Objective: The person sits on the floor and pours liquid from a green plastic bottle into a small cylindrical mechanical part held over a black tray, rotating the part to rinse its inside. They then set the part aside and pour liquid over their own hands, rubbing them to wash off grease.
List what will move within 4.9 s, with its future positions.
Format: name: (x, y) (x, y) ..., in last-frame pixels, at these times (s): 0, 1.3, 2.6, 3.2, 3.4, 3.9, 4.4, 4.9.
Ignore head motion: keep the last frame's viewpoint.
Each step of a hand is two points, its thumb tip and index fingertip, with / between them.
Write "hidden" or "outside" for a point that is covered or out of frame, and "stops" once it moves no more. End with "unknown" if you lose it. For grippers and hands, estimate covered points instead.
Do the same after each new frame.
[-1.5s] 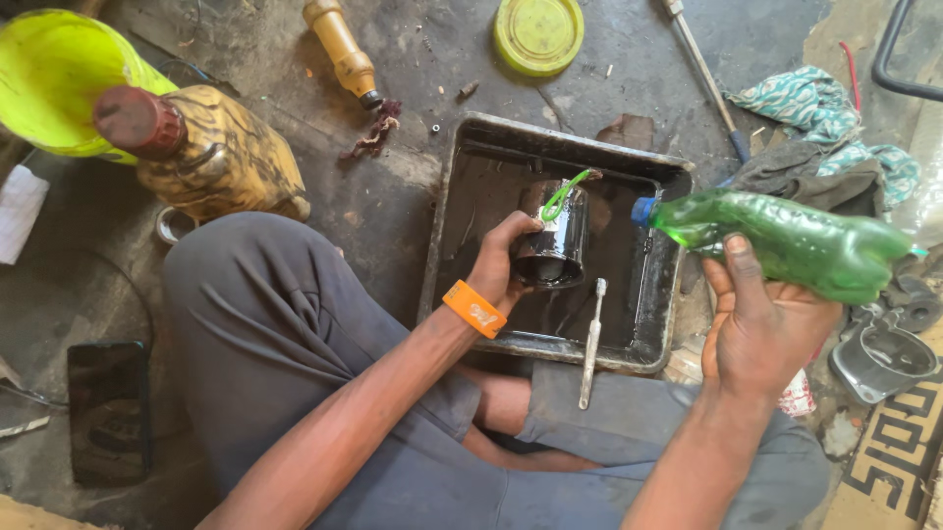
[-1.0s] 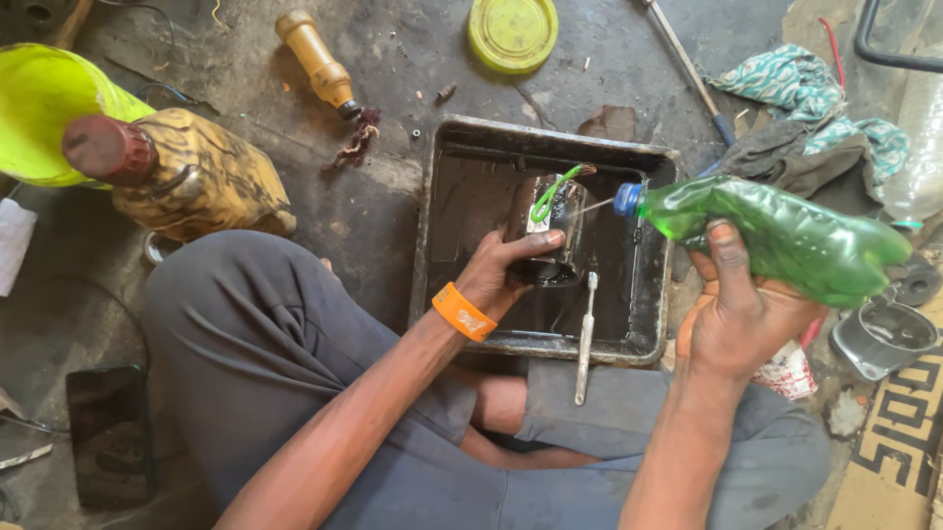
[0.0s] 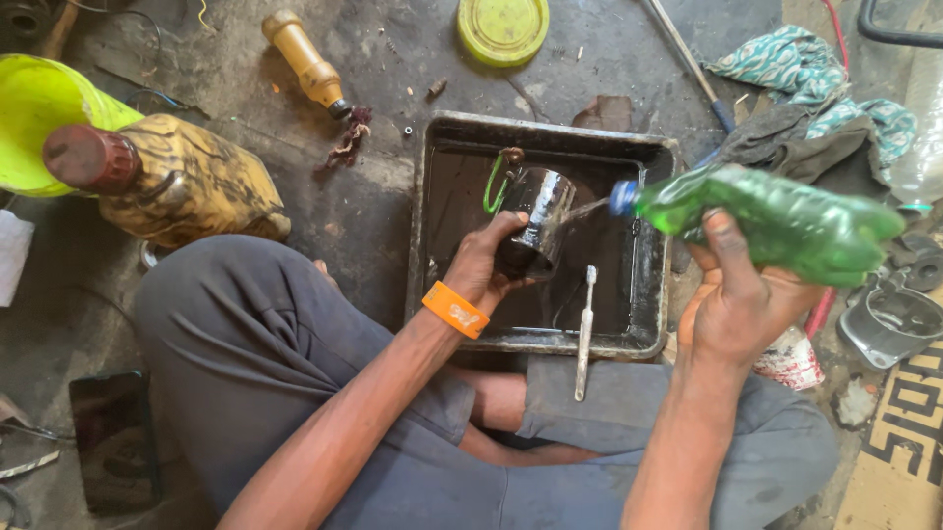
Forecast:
green plastic bottle with blue cap: (763, 221) hidden (731, 169) (878, 282) (851, 281) (795, 266) (777, 252) (817, 267)
black cylindrical motor housing with green wire: (532, 221) (502, 233) (521, 202) (544, 225) (554, 242) (562, 257) (560, 261) (558, 273)
left hand: (523, 218)/(537, 219) (490, 225)/(505, 216) (526, 223)/(525, 207) (555, 295)/(531, 207) (556, 312)/(546, 203) (553, 324)/(554, 217) (547, 328)/(554, 224) (546, 325)/(550, 224)
right hand: (712, 218)/(767, 192) (657, 151)/(681, 129) (692, 144)/(719, 126) (809, 269)/(879, 254) (788, 277)/(859, 253) (744, 259)/(791, 229) (727, 246)/(774, 213) (758, 260)/(811, 233)

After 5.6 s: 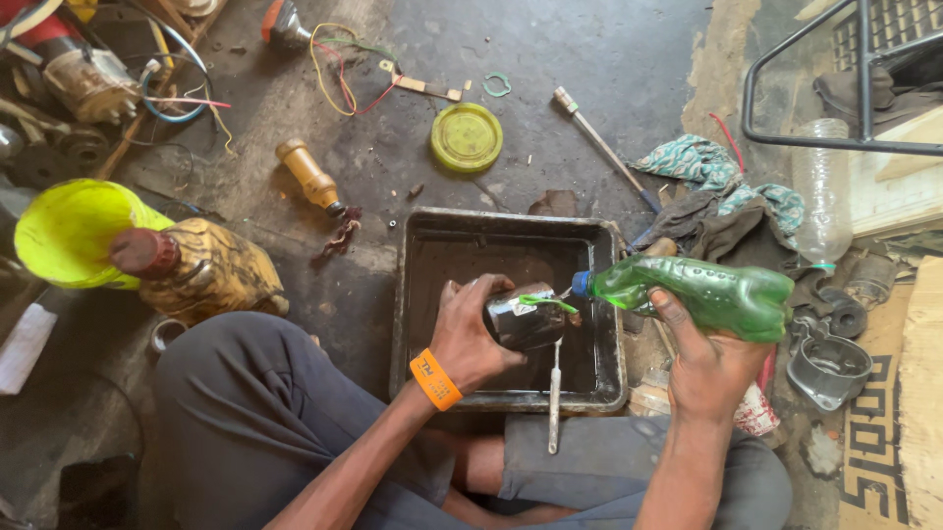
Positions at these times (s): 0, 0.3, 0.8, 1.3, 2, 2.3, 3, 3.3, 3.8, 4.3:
green plastic bottle with blue cap: (690, 293) (671, 291) (669, 291) (707, 282) (681, 292) (663, 305) (654, 271) (678, 293) (607, 316) (581, 327)
black cylindrical motor housing with green wire: (525, 317) (515, 315) (515, 316) (511, 314) (494, 310) (509, 319) (493, 298) (497, 296) (490, 311) (479, 318)
left hand: (522, 356)/(507, 287) (516, 347)/(495, 284) (521, 346)/(497, 281) (522, 344)/(492, 279) (506, 317)/(460, 286) (496, 304)/(495, 321) (479, 286)/(504, 303) (468, 277)/(513, 294) (445, 305)/(502, 291) (436, 314)/(493, 302)
right hand: (658, 294)/(684, 275) (640, 293)/(676, 274) (638, 292)/(666, 269) (678, 286)/(706, 265) (653, 295)/(689, 275) (631, 304)/(679, 283) (639, 284)/(647, 259) (643, 297)/(675, 274) (577, 319)/(627, 288) (554, 329)/(581, 302)

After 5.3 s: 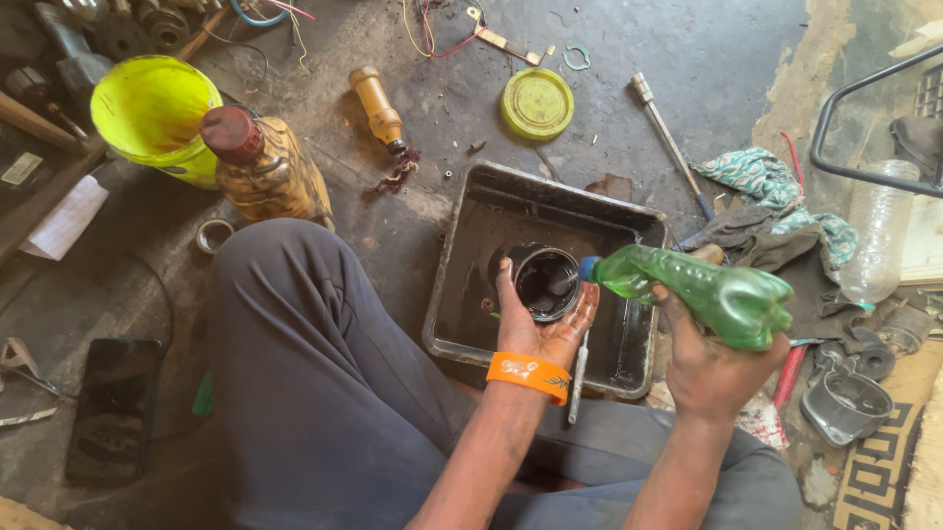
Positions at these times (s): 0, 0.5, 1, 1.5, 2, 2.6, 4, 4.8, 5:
green plastic bottle with blue cap: (693, 290) (667, 289) (661, 287) (731, 267) (803, 284) (783, 288) (746, 275) (729, 269) (759, 267)
black cylindrical motor housing with green wire: (539, 281) (548, 291) (547, 290) (556, 267) (559, 271) (582, 289) (582, 296) (580, 294) (578, 286)
left hand: (502, 261)/(552, 269) (513, 270)/(572, 275) (513, 269)/(564, 271) (549, 258)/(576, 274) (569, 311)/(555, 247) (575, 333)/(566, 259) (573, 340)/(568, 265) (575, 336)/(567, 264) (577, 325)/(568, 252)
right hand: (661, 285)/(699, 276) (639, 281)/(674, 279) (633, 281)/(661, 277) (699, 271)/(740, 249) (765, 283)/(810, 271) (750, 289)/(795, 271) (718, 273)/(756, 251) (707, 273)/(739, 248) (733, 267)/(763, 249)

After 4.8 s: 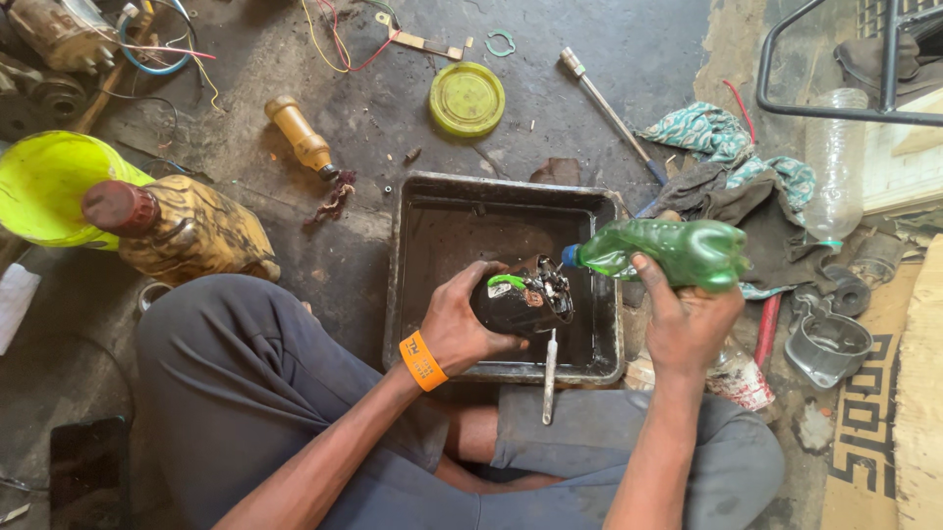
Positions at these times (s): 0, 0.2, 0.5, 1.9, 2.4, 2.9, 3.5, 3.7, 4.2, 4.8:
green plastic bottle with blue cap: (660, 252) (690, 244) (716, 246) (643, 266) (629, 264) (611, 260) (619, 250) (620, 248) (617, 245) (606, 247)
black cylindrical motor housing with green wire: (522, 300) (516, 293) (521, 280) (468, 267) (468, 267) (471, 271) stops
left hand: (523, 344)/(504, 271) (522, 334)/(501, 259) (524, 317)/(502, 236) (425, 229)/(449, 242) (426, 225)/(448, 243) (430, 227)/(449, 237) (437, 230)/(455, 241) stops
right hand: (639, 260)/(667, 228) (664, 248)/(692, 224) (695, 255)/(715, 235) (619, 271)/(659, 247) (607, 267)/(635, 243) (586, 261)/(620, 234) (594, 254)/(649, 224) (595, 250)/(645, 222) (594, 247)/(636, 218) (587, 251)/(627, 218)

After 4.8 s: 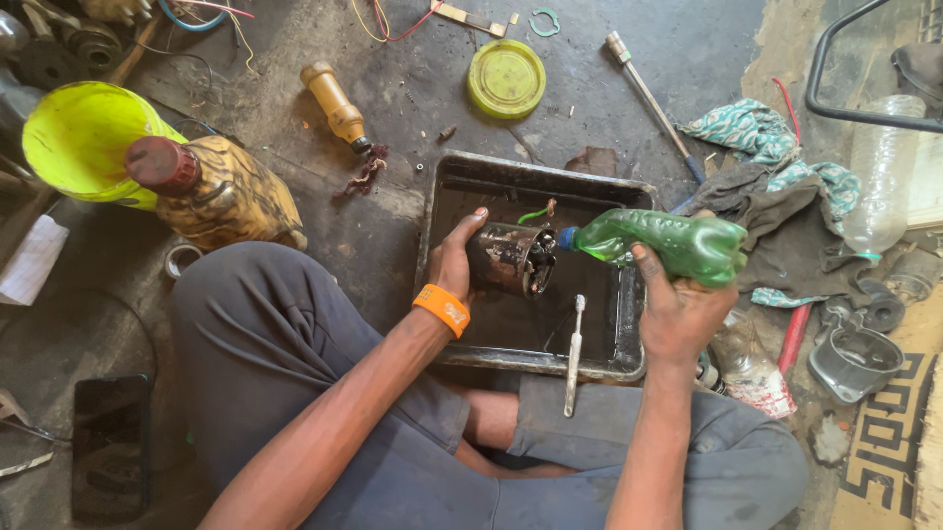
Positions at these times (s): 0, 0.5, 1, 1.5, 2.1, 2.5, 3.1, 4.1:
green plastic bottle with blue cap: (659, 244) (669, 244) (697, 239) (715, 242) (695, 243) (671, 240) (657, 247) (728, 257)
black cylindrical motor housing with green wire: (511, 258) (513, 240) (509, 221) (516, 222) (514, 223) (513, 225) (504, 221) (537, 249)
left hand: (477, 212)/(491, 229) (480, 193)/(490, 195) (485, 178)/(486, 168) (491, 183)/(485, 162) (483, 179)/(481, 164) (485, 182)/(483, 167) (468, 174)/(480, 182) (513, 221)/(539, 239)
right hand: (638, 247)/(683, 216) (647, 249)/(695, 218) (673, 244)/(697, 225) (687, 249)/(711, 226) (670, 247)/(725, 220) (651, 247)/(733, 222) (639, 249)/(671, 226) (699, 256)/(753, 238)

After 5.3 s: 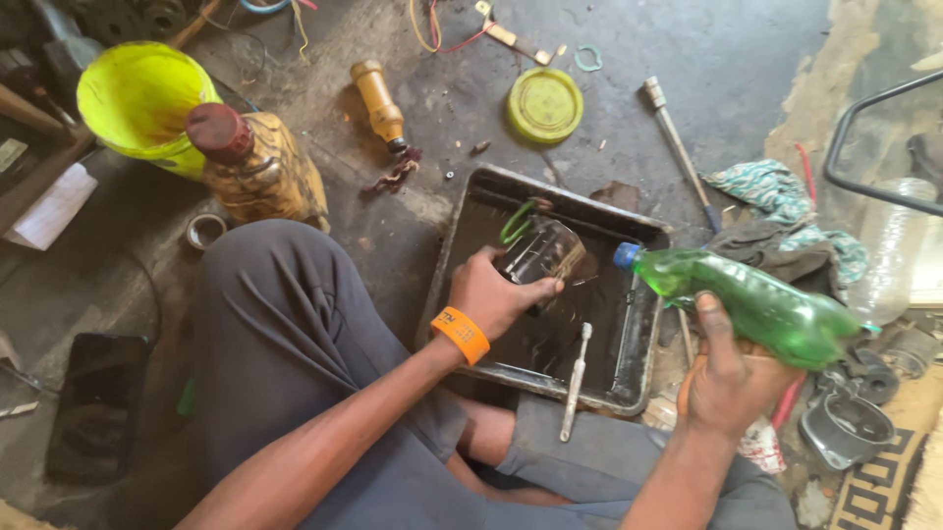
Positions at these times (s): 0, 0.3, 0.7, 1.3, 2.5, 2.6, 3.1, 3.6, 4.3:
green plastic bottle with blue cap: (741, 302) (735, 294) (720, 305) (676, 290) (755, 309) (745, 306) (725, 292) (720, 292) (740, 298)
black cylindrical motor housing with green wire: (541, 259) (552, 261) (556, 279) (555, 280) (531, 280) stops
left hand: (555, 286)/(518, 263) (566, 297)/(527, 223) (570, 313)/(553, 243) (581, 317)/(545, 241) (503, 227)/(512, 253) (503, 229)/(512, 254) (498, 231)/(511, 253) (501, 230)/(509, 250) (518, 232)/(519, 239)
right hand: (705, 304)/(770, 285) (703, 297)/(750, 283) (690, 289)/(730, 284) (651, 282)/(685, 268) (728, 304)/(801, 304) (718, 303)/(789, 299) (698, 289)/(753, 276) (696, 290)/(743, 273) (720, 299)/(749, 285)

